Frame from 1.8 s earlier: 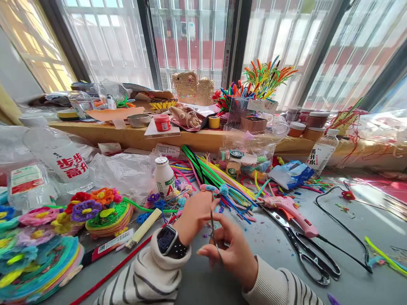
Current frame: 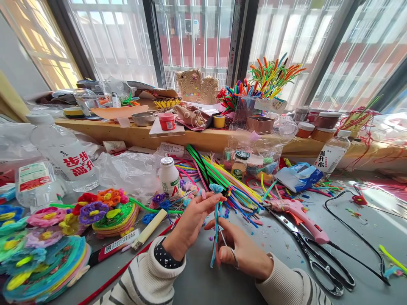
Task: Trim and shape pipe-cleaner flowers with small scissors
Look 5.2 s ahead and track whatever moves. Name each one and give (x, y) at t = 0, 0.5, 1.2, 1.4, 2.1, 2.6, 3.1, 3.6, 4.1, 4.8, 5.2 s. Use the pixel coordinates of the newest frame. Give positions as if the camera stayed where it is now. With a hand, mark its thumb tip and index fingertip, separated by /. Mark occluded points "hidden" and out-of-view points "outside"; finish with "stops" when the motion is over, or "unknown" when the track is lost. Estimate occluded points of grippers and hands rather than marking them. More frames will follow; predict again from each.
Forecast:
small metal scissors: (222, 237) (218, 230) (219, 233) (218, 233) (223, 238) (223, 236) (229, 231) (229, 226) (230, 221) (231, 219) (233, 219)
light blue pipe-cleaner flower: (217, 201) (210, 196) (210, 194) (215, 197) (217, 201) (214, 198) (224, 194) (229, 191) (231, 188) (235, 190) (233, 192)
pink and blue pipe-cleaner flower: hidden hidden hidden hidden hidden hidden (202, 195) (214, 203) (213, 204) (212, 203) (217, 207)
left hand: (221, 197)/(221, 197) (212, 191)/(212, 192) (211, 190)/(213, 190) (219, 193)/(217, 195) (223, 195)/(219, 200) (216, 195)/(217, 196) (221, 197)/(221, 201) (228, 211)/(225, 213) (226, 211)/(224, 217) (226, 209)/(224, 218) (230, 217)/(230, 222)
right hand: (220, 256)/(208, 234) (210, 247)/(210, 234) (221, 248)/(205, 232) (223, 253)/(206, 235) (220, 252)/(209, 233) (212, 249)/(210, 230) (215, 238)/(215, 223) (216, 229)/(222, 216) (219, 224)/(220, 214) (228, 227)/(216, 214) (229, 223)/(220, 214)

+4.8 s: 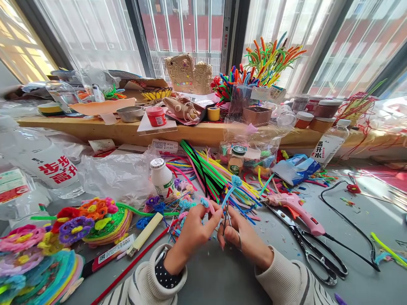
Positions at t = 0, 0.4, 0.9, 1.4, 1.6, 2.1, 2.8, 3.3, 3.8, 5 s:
pink and blue pipe-cleaner flower: (209, 205) (214, 209) (213, 209) (219, 214) (216, 211) (218, 214) (217, 215) (216, 212) (214, 212) (218, 214)
left hand: (222, 212)/(221, 220) (227, 220)/(228, 224) (226, 216)/(227, 220) (229, 222)/(229, 230) (228, 219)/(227, 226) (227, 222)/(225, 233) (228, 223)/(227, 233) (229, 222)/(226, 234) (228, 221)/(225, 234) (230, 223)/(229, 231)
right hand: (225, 232)/(213, 215) (226, 228)/(217, 214) (221, 228)/(216, 219) (227, 230)/(219, 215) (223, 228)/(219, 213) (226, 232)/(218, 210) (226, 229)/(219, 211) (229, 226)/(221, 208) (229, 225)/(220, 210) (224, 222)/(220, 213)

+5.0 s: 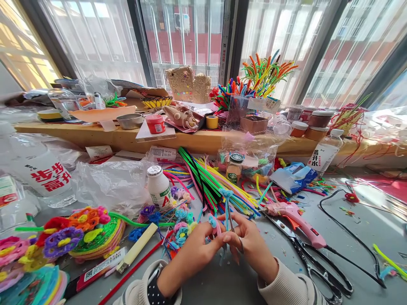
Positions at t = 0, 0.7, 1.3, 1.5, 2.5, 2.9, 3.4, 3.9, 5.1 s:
pink and blue pipe-cleaner flower: (216, 225) (212, 221) (212, 220) (212, 220) (212, 220) (210, 216) stops
left hand: (229, 235)/(227, 244) (229, 231)/(226, 236) (227, 230)/(225, 235) (227, 230)/(225, 234) (226, 228)/(224, 239) (224, 223)/(221, 235) (225, 228)/(221, 243) (225, 226)/(224, 242) (225, 227)/(224, 230)
right hand: (222, 234)/(218, 223) (221, 232)/(220, 224) (220, 230)/(223, 224) (221, 229)/(224, 225) (223, 249)/(213, 225) (217, 241)/(214, 228) (218, 242)/(216, 227) (222, 244)/(216, 225) (226, 244)/(216, 227)

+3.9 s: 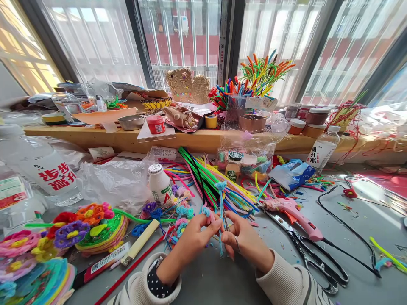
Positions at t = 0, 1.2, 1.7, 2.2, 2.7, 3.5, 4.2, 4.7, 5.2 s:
left hand: (223, 220)/(223, 235) (224, 221)/(223, 224) (224, 221)/(221, 230) (223, 218)/(221, 223) (224, 221)/(222, 229) (222, 219)/(222, 225) (222, 220)/(222, 226) (224, 221)/(222, 229) (222, 217)/(216, 227)

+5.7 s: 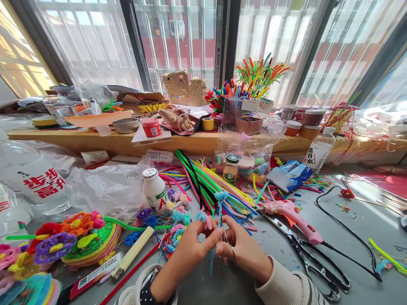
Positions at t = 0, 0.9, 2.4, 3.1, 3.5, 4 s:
right hand: (218, 250)/(216, 229) (222, 247)/(217, 235) (224, 250)/(209, 229) (220, 251)/(210, 236) (215, 242)/(214, 240) (214, 243)/(215, 237)

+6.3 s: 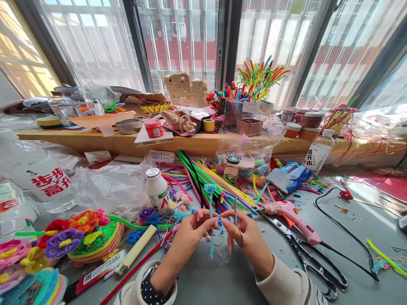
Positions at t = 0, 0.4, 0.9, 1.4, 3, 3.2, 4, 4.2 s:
small metal scissors: (235, 219) (226, 233) (221, 241) (225, 235) (212, 241) stops
light blue pipe-cleaner flower: (211, 201) (203, 200) (198, 205) (196, 205) (211, 213) (210, 213) (200, 206) (198, 206)
pink and blue pipe-cleaner flower: (198, 213) (195, 213) (186, 207) (185, 207) (200, 215) (199, 215) (188, 210) (187, 209)
blue tissue pack: (289, 178) (289, 178) (289, 178) (289, 178) (286, 181) (287, 181) (298, 183) (298, 183)
left hand: (216, 219)/(216, 218) (215, 216)/(213, 222) (203, 210)/(205, 213) (202, 209)/(204, 217) (217, 220)/(220, 235) (217, 219)/(219, 235) (206, 209)/(213, 211) (205, 209)/(212, 212)
right hand: (224, 220)/(223, 221) (212, 239)/(216, 245) (213, 263)/(210, 244) (212, 251)/(210, 239) (284, 178)/(283, 175) (287, 181)/(288, 178) (241, 202)/(236, 204) (215, 225)/(212, 238)

